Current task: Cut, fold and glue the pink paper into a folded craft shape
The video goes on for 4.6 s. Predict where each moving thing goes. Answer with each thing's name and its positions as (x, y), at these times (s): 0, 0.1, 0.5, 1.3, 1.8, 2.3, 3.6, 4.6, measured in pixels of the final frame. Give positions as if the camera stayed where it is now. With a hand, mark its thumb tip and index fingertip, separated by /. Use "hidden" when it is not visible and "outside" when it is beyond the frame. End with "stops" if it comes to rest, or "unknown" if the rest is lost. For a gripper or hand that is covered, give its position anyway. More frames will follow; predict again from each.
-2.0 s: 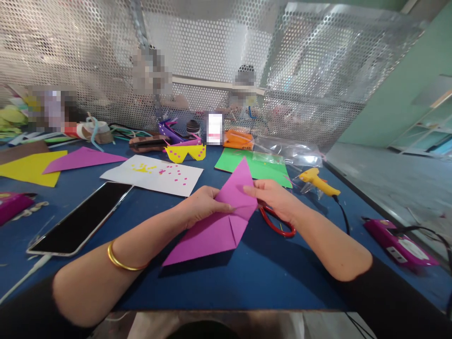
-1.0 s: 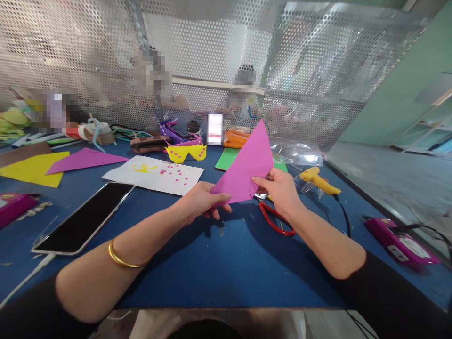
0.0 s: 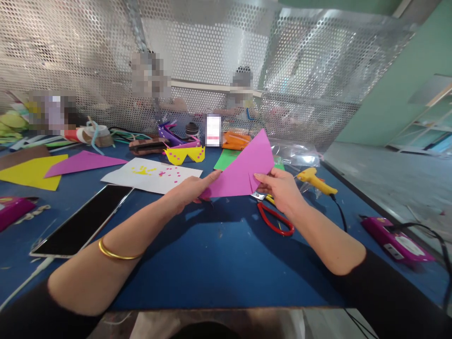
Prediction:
pink folded paper with a slit: (242, 171) (233, 187) (216, 213) (224, 265) (225, 269) (227, 272) stops
left hand: (224, 173)/(216, 191) (225, 172)/(219, 190) (233, 204)/(226, 201) (219, 270)/(231, 270) (221, 280)/(231, 283) (232, 272)/(227, 277) (232, 267)/(233, 272) (232, 261)/(220, 266)
right hand: (252, 176)/(257, 177) (245, 184)/(250, 183) (244, 210)/(250, 216) (247, 279)/(235, 269) (254, 278)/(244, 275) (254, 276)/(248, 273) (252, 268)/(253, 279) (249, 264)/(258, 274)

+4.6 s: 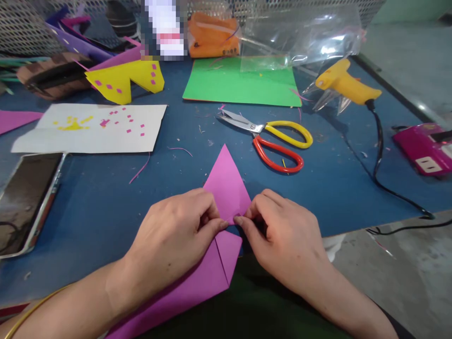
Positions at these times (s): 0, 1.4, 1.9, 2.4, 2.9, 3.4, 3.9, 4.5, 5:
pink folded paper with a slit: (215, 234) (217, 236) (214, 237) (217, 218) (219, 221) (218, 218) (219, 223) (213, 218) (217, 220)
left hand: (221, 217)/(205, 227) (221, 217)/(204, 228) (225, 214)/(204, 227) (226, 250)/(233, 228) (231, 263)/(234, 234) (224, 260)/(233, 241) (223, 263)/(228, 241) (219, 271)/(227, 241) (222, 266)/(228, 242)
right hand: (242, 215)/(253, 224) (241, 214)/(250, 222) (240, 214)/(251, 219) (242, 213)/(251, 219) (254, 228)/(248, 218) (243, 259)/(232, 233) (254, 261)/(242, 228) (217, 276)/(218, 237) (244, 266)/(243, 231)

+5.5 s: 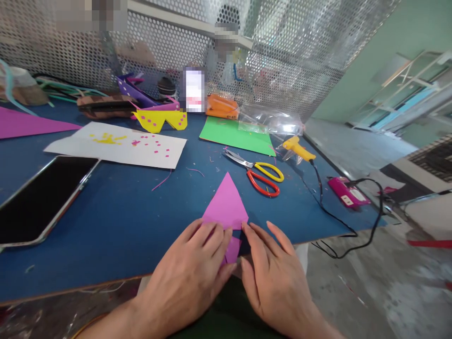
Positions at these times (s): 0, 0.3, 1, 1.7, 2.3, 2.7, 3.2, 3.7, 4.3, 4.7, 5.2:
pink folded paper with a slit: (225, 222) (225, 220) (225, 220) (228, 222) (229, 223) (227, 219) (224, 224) (218, 232) (236, 214) (229, 216) (222, 212)
left hand: (233, 257)/(236, 236) (232, 258)/(235, 239) (232, 251)/(234, 235) (225, 251)/(232, 232) (220, 256)/(231, 235) (220, 254)/(231, 233) (234, 269)/(229, 234) (201, 269)/(230, 252) (209, 216)/(219, 202) (208, 242)/(217, 235) (207, 240)/(214, 232)
right hand: (245, 256)/(243, 229) (239, 265)/(236, 233) (243, 252)/(242, 225) (253, 257)/(248, 228) (260, 266)/(251, 235) (238, 258)/(234, 228) (254, 254)/(244, 227) (271, 253)/(271, 236) (247, 239)/(241, 232) (231, 247)/(231, 243) (230, 228)/(229, 233)

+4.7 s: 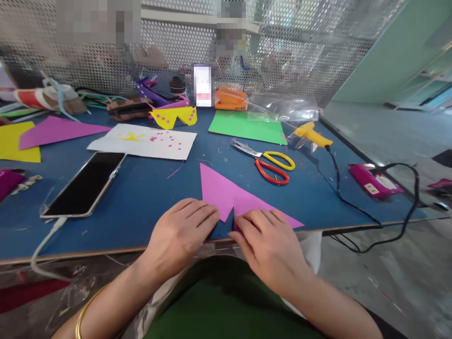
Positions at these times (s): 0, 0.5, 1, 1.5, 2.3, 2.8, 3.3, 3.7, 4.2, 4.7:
pink folded paper with a slit: (233, 200) (228, 197) stops
left hand: (213, 220)/(222, 216) (212, 219)/(220, 214) (215, 220)/(218, 216) (218, 214)/(220, 214) (218, 210)/(221, 212) (215, 207)/(217, 211) (218, 207)/(217, 211) (216, 207)/(216, 211) (201, 200)/(210, 205) (216, 208)/(218, 210)
right hand: (235, 227)/(236, 225) (234, 211)/(235, 217) (235, 218)/(236, 221) (230, 205)/(229, 213) (229, 204)/(228, 209) (230, 201)/(232, 207) stops

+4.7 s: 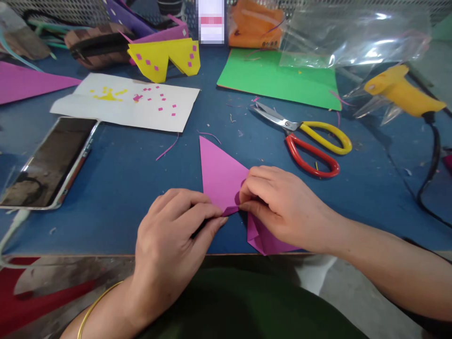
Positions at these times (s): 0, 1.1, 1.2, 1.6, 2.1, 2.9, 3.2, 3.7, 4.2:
left hand: (220, 212)/(224, 214) (211, 208)/(217, 214) (218, 211)/(222, 216) (216, 207)/(221, 213) (216, 205)/(216, 212) (232, 237)/(226, 217) (239, 241)/(231, 210) (239, 240)/(231, 209) (226, 213)/(226, 200)
right hand: (244, 200)/(247, 208) (238, 201)/(245, 209) (239, 201)/(245, 209) (240, 202)/(245, 209) (238, 202)/(246, 207) (236, 203)/(246, 207) (239, 202)/(248, 206) (265, 203)/(246, 195) (254, 204)/(242, 209)

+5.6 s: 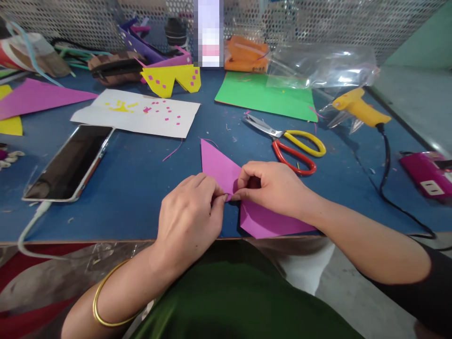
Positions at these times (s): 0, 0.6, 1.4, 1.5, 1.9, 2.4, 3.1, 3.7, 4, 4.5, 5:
left hand: (217, 194)/(218, 202) (217, 192)/(217, 200) (214, 187)/(218, 188) (212, 193)/(220, 190) (226, 221)/(224, 201) (228, 228)/(223, 203) (229, 234)/(221, 208) (229, 243)/(235, 212) (228, 238)/(230, 206) (230, 242)/(227, 201) (223, 244)/(220, 222)
right hand: (231, 195)/(242, 193) (234, 193)/(241, 188) (230, 194)/(240, 188) (230, 193)/(240, 188) (230, 194)/(240, 188) (230, 193)/(239, 187) (234, 195)/(239, 190) (233, 194)/(239, 189) (233, 194)/(239, 189) (244, 193)/(238, 187) (244, 229)/(228, 206)

